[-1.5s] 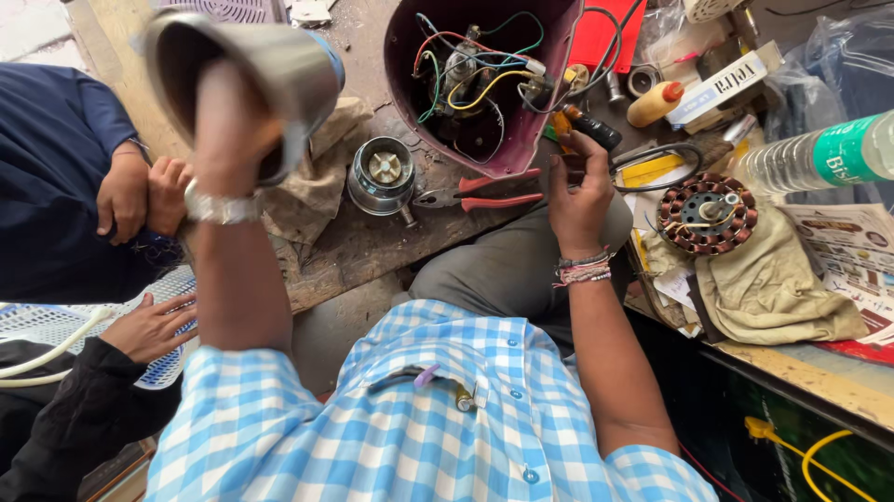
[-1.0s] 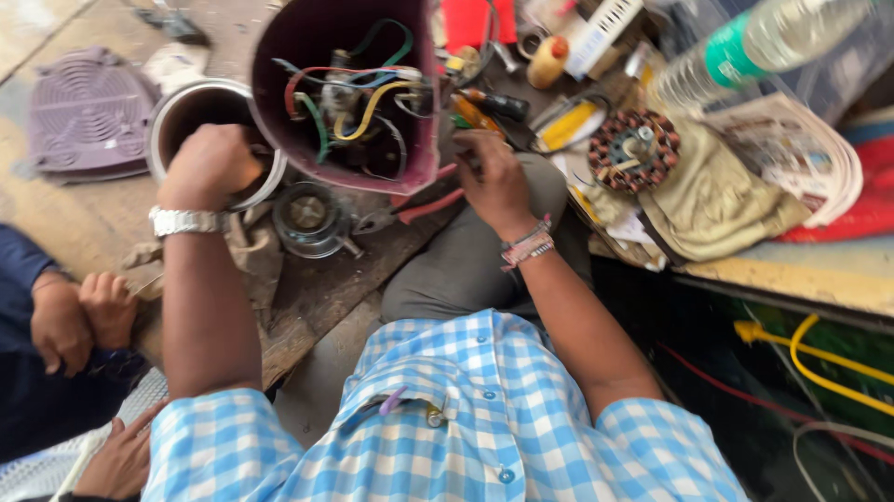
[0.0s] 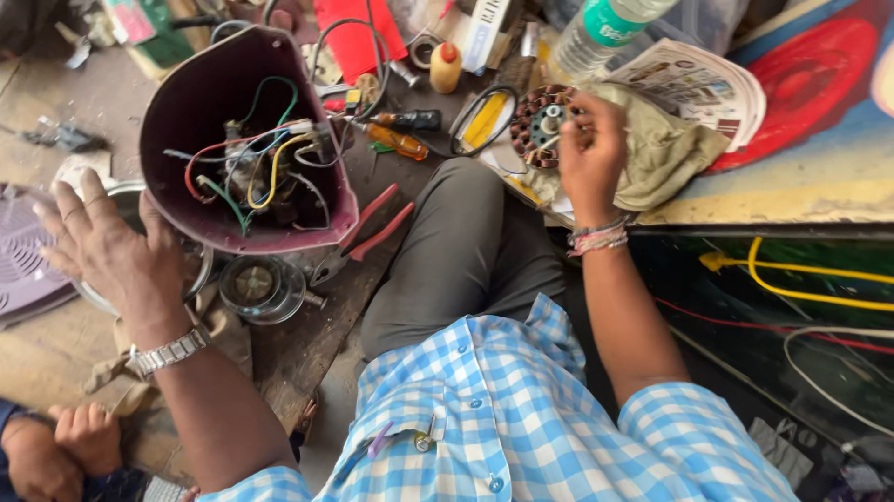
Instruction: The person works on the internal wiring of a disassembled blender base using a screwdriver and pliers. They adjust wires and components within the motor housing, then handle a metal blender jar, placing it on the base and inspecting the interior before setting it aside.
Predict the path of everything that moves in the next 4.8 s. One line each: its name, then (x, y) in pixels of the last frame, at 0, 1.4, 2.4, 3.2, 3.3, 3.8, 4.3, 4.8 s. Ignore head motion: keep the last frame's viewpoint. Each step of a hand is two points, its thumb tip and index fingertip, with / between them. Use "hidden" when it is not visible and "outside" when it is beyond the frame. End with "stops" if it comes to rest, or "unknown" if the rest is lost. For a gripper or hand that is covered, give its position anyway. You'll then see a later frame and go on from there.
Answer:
round copper-wound stator: (549, 125) (598, 169) (591, 178) stops
purple pen: (377, 445) (377, 445) hidden (411, 199) (485, 184) (569, 143) (541, 144) (520, 125)
purple pen cap: (380, 441) (380, 441) hidden (192, 174) (230, 150) (246, 137) (241, 140) (237, 139)
looped black power cord: (483, 120) (483, 120) (483, 120) (483, 120) (483, 120) (483, 120) (483, 120) (466, 116)
left hand: (150, 190)/(87, 167) (148, 192)/(95, 172) (141, 213)/(74, 200) (189, 186)/(198, 160) (216, 160)/(205, 143) (243, 141)/(238, 139) stops
right hand: (557, 125)/(570, 97) (595, 182)/(595, 169) outside (409, 220)/(401, 206) (468, 170)/(461, 150) (545, 116)/(541, 121) (556, 120)/(525, 110) (532, 112)/(503, 99)

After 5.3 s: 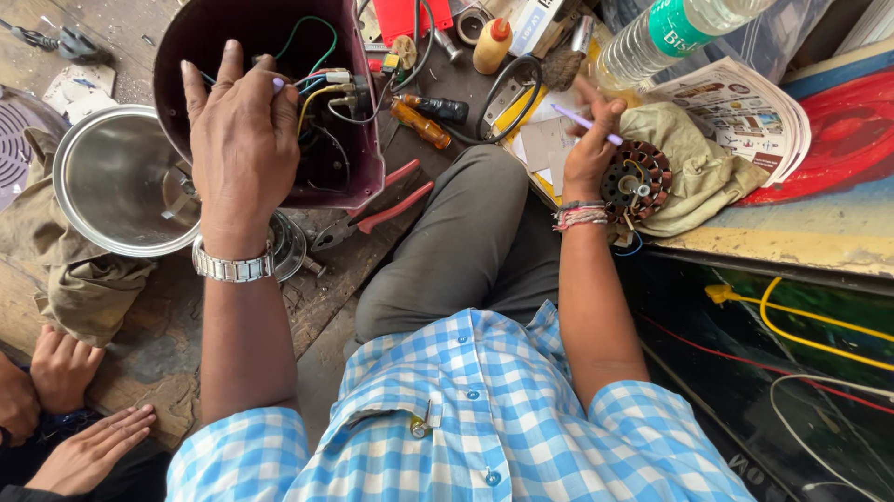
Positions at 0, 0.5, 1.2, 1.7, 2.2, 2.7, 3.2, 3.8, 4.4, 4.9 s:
purple pen: (587, 123) (545, 125) (558, 110) (574, 117) stops
right hand: (612, 104)/(575, 88) (535, 108)/(536, 93) (547, 97)/(542, 85) (559, 87)/(557, 86) (541, 96)/(544, 94) stops

